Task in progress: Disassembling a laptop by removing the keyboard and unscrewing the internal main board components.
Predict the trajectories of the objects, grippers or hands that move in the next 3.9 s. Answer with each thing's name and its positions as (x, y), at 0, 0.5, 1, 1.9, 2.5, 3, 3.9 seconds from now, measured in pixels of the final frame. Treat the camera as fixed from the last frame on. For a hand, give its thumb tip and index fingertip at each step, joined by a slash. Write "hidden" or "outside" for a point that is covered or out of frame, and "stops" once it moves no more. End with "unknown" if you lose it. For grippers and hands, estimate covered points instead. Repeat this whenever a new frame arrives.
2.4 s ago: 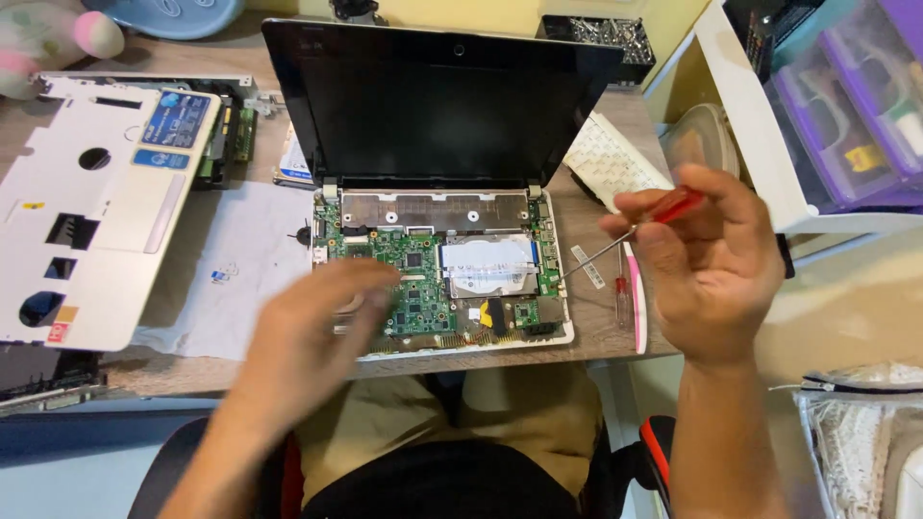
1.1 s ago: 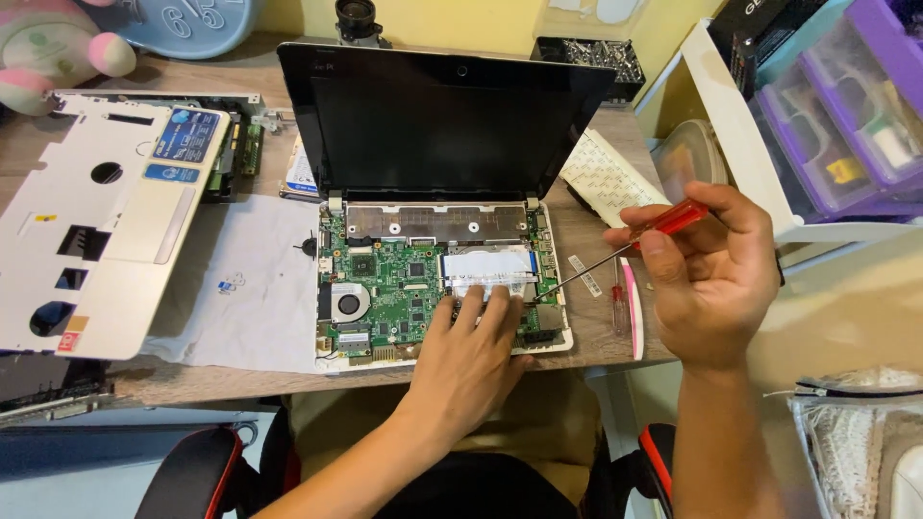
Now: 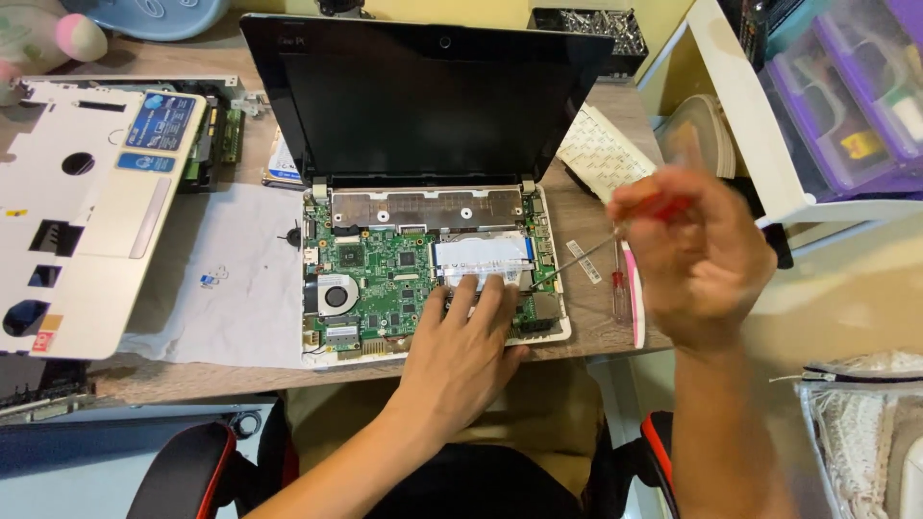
long red-handled screwdriver: (620, 232) (631, 228) (634, 220) (623, 224) (636, 228) (621, 231) (641, 227)
right hand: (638, 223)/(659, 183) (638, 223)/(672, 185) (611, 222)/(650, 170) (624, 227)/(661, 182) (646, 219)/(675, 175) (640, 218)/(640, 182) (663, 214)/(671, 191)

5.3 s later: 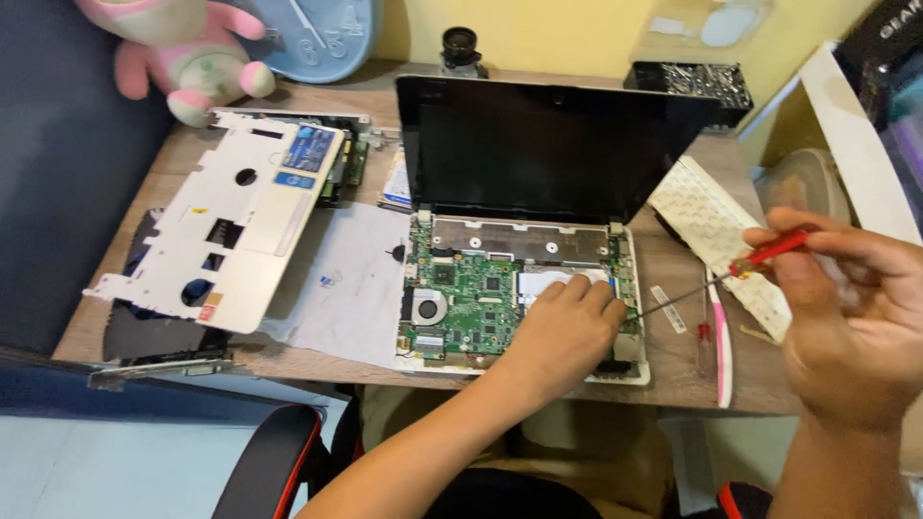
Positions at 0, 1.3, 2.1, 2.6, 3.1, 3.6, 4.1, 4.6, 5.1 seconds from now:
long red-handled screwdriver: (734, 270) (825, 276) (829, 278) (720, 339) (736, 341) (729, 340) (723, 342) (699, 359) (672, 362)
left hand: (590, 323)/(602, 320) (358, 289)/(365, 292) (370, 277)/(367, 279) (484, 331)/(484, 336) (487, 336)/(489, 336) (485, 334)/(487, 334) (483, 330)/(488, 329) (475, 323)/(479, 321) (455, 316)/(460, 312)
right hand: (790, 245)/(818, 243) (916, 262)/outside outside (821, 333)/(853, 317) (855, 355)/(889, 332) (840, 348)/(885, 326) (823, 358)/(886, 345) (784, 382)/(851, 370) (718, 400)/(805, 368)

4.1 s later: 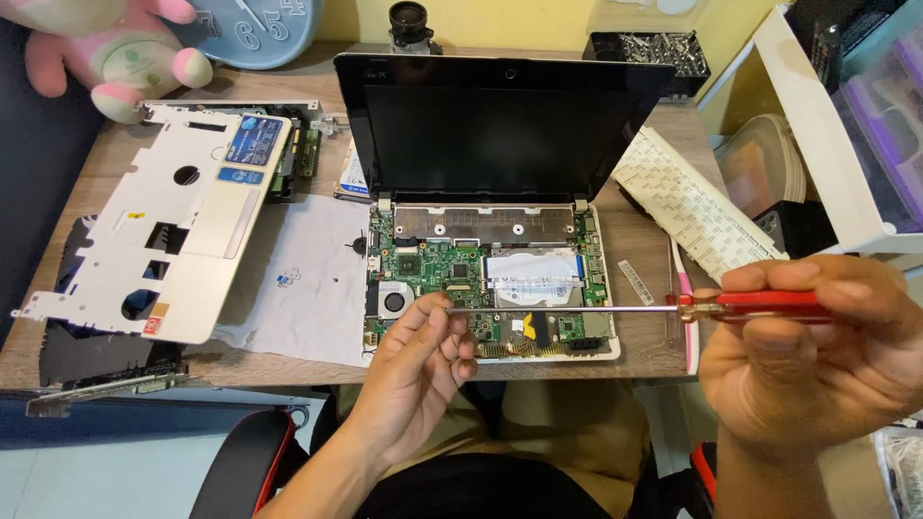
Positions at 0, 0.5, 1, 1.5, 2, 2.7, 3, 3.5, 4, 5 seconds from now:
long red-handled screwdriver: (678, 307) (654, 326) (628, 332) (607, 323) (654, 300) (737, 336) (734, 339) (712, 351) (693, 327) (687, 322)
left hand: (444, 314)/(448, 313) (436, 307)/(440, 306) (415, 302)/(420, 298) (398, 292)/(403, 287) (425, 306)/(438, 306) (452, 334)/(465, 334) (451, 334)/(464, 334) (447, 330)/(460, 328) (446, 328)/(456, 324) (437, 322)/(451, 324)
right hand: (772, 315)/(831, 297) (735, 342)/(798, 325) (672, 365)/(755, 326) (656, 360)/(719, 343) (710, 311)/(748, 289) (846, 325)/(881, 312) (848, 338)/(879, 310) (809, 373)/(859, 347) (769, 338)/(794, 299) (764, 328)/(795, 295)

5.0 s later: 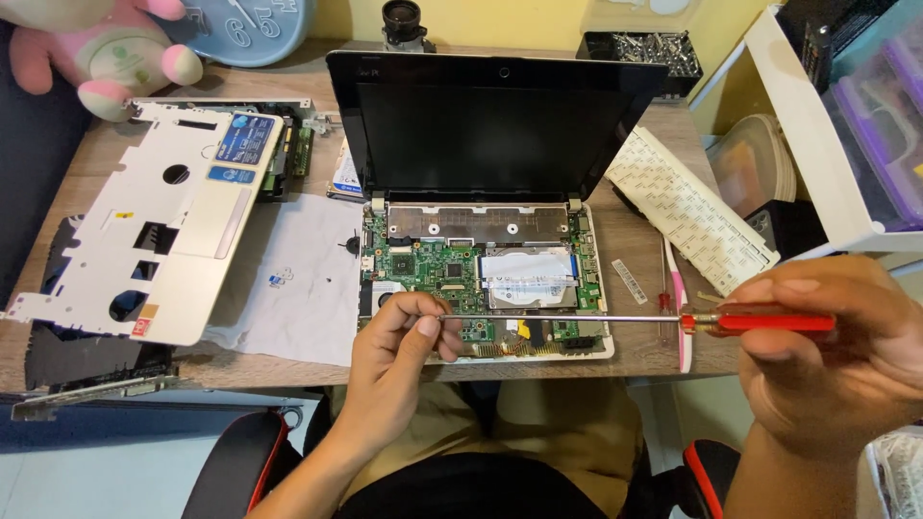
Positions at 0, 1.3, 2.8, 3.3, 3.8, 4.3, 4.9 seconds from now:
long red-handled screwdriver: (681, 320) (670, 316) (571, 195) (569, 193) (569, 191) (553, 192) (530, 173)
left hand: (431, 321)/(445, 323) (427, 314)/(444, 302) (456, 325)/(461, 313) (456, 325)/(461, 313) (456, 325)/(461, 313) (457, 317)/(463, 303) (521, 199)/(535, 184)
right hand: (756, 326)/(787, 293) (737, 333)/(772, 301) (583, 169)/(599, 129) (580, 166)/(596, 126) (580, 167)/(597, 124) (552, 181)/(570, 134) (532, 153)/(520, 105)

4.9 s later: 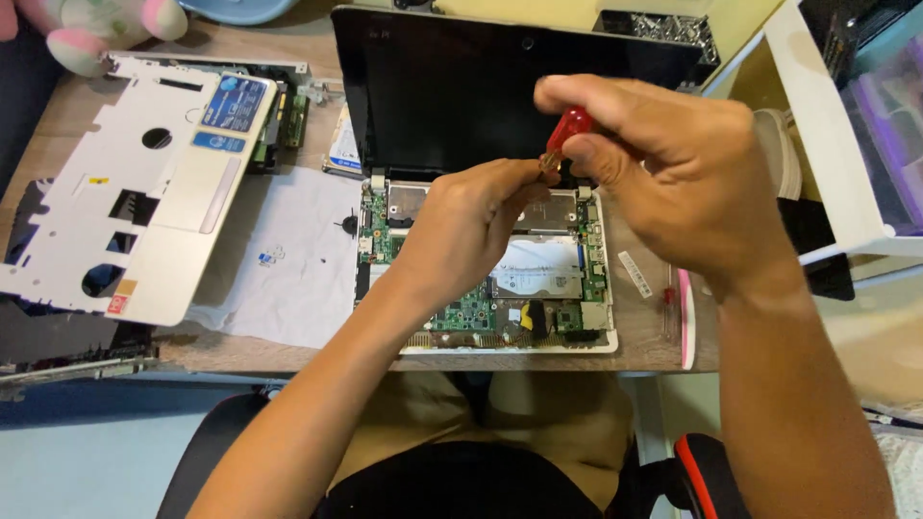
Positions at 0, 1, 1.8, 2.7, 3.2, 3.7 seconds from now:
long red-handled screwdriver: (552, 161) (561, 170) (552, 176) (639, 163) (653, 189) (677, 204)
left hand: (538, 189)/(553, 173) (552, 204)/(553, 183) (547, 211)/(543, 186) (454, 240)/(465, 219) (456, 270)/(459, 236) (388, 249)/(396, 242)
right hand: (563, 139)/(551, 84) (536, 157)/(572, 116) (550, 156)/(590, 107) (666, 124)/(682, 106) (708, 157)/(717, 128) (737, 176)/(750, 158)

